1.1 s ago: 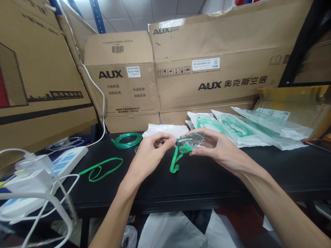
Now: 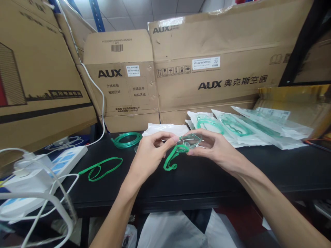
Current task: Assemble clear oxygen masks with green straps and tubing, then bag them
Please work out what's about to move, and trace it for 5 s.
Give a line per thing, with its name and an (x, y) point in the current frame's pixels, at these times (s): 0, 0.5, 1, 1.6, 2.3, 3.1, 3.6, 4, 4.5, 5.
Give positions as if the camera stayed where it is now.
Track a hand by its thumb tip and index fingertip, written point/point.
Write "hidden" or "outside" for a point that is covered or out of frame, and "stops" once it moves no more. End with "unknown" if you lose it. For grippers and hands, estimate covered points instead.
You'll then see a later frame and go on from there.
clear oxygen mask with green strap: (190, 142) (190, 140) (189, 150) (190, 152) (181, 159) (184, 137) (192, 134) (207, 128) (200, 148) (201, 148)
left hand: (179, 138)/(177, 141) (180, 137)/(179, 141) (185, 140)/(185, 144) (182, 143)/(186, 144) (190, 151)/(182, 155) (182, 137)/(179, 131) (181, 145)/(182, 136) (154, 138)/(157, 132) (149, 127)/(152, 122) (155, 128)/(160, 129)
right hand: (188, 153)/(184, 138) (201, 129)/(187, 136) (189, 141)/(186, 141) (189, 139)/(189, 142) (209, 124)/(208, 127) (186, 137)/(185, 137) (193, 140)/(193, 129) (207, 133)/(207, 130) (199, 151)/(196, 142) (200, 149)/(196, 139)

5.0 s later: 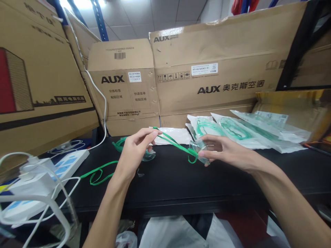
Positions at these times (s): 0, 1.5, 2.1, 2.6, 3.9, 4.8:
clear oxygen mask with green strap: (201, 152) (194, 163) (196, 161) (204, 162) (269, 123) (214, 153)
coil of green tubing: (119, 143) (134, 141) (128, 140) (144, 110) (185, 169) (183, 167)
left hand: (156, 132)/(161, 133) (136, 144)/(135, 142) (128, 137)/(126, 140) (144, 107)/(144, 113) (193, 187)/(190, 172) (184, 165)/(190, 162)
right hand: (200, 153)/(195, 143) (195, 168)/(186, 159) (194, 166)/(186, 157) (203, 168)/(195, 159) (252, 127)/(253, 117) (210, 159)/(206, 148)

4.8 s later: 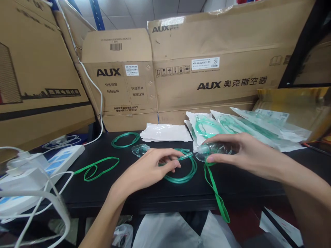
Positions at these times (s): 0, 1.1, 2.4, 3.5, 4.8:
clear oxygen mask with green strap: (211, 152) (202, 158) (199, 158) (196, 159) (196, 151)
left hand: (180, 163)/(186, 160) (185, 159)/(183, 168) (183, 154)/(187, 155) (179, 153)/(182, 155) (183, 153)/(182, 166)
right hand: (206, 157)/(203, 146) (200, 163)/(195, 151) (193, 156)/(193, 162) (190, 159)/(196, 167) (193, 158)/(188, 146)

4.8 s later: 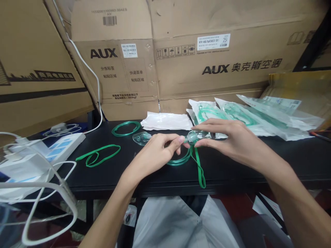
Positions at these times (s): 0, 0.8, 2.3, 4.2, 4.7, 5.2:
clear oxygen mask with green strap: (199, 137) (197, 140) (199, 140) hidden (195, 155) (210, 146)
coil of green tubing: (177, 153) (178, 154) (181, 153) hidden (218, 195) (231, 193)
left hand: (185, 139)/(185, 153) (175, 137)/(183, 143) (182, 141)/(186, 145) unknown
right hand: (196, 145)/(191, 133) (190, 141)/(194, 141) (192, 145)/(190, 137) unknown

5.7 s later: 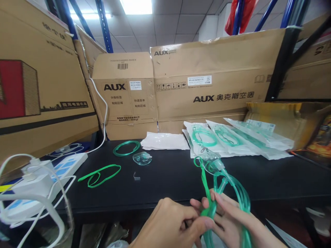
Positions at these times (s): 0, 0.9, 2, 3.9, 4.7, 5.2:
clear oxygen mask with green strap: (210, 161) (211, 162) (207, 166) hidden hidden (205, 182)
coil of green tubing: (230, 207) (233, 207) (237, 208) hidden hidden (241, 202)
white and clear packaging pouch: (165, 141) (165, 141) (164, 141) (176, 155) (182, 163) (185, 166)
left hand: (206, 219)/(202, 240) (204, 147)/(205, 166) (190, 141)/(188, 144) (186, 158)/(184, 162) (189, 168)/(194, 169) (196, 169)/(202, 168)
right hand: (217, 193)/(208, 195) (213, 196)/(210, 205) (220, 189)/(223, 206) unknown

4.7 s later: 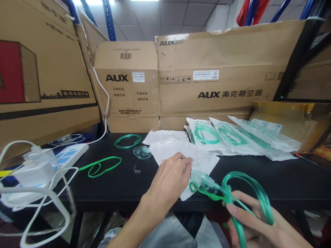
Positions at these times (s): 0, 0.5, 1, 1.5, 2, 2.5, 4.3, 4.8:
clear oxygen mask with green strap: hidden (207, 179) (184, 172) (183, 170) (181, 169) (174, 170) (178, 162) (174, 160)
coil of green tubing: hidden (243, 201) (233, 206) (237, 206) (232, 204) (201, 177) (198, 176) (204, 171)
white and clear packaging pouch: (184, 158) (187, 162) (193, 167) (193, 168) (191, 168) (190, 175) (198, 179) (201, 169)
left hand: (190, 164)/(195, 165) (198, 165)/(204, 164) (217, 182)/(223, 178) (218, 184)/(224, 181) (217, 180)/(221, 176) (227, 191)/(231, 186) (200, 213)/(223, 202) (252, 205)/(268, 209)

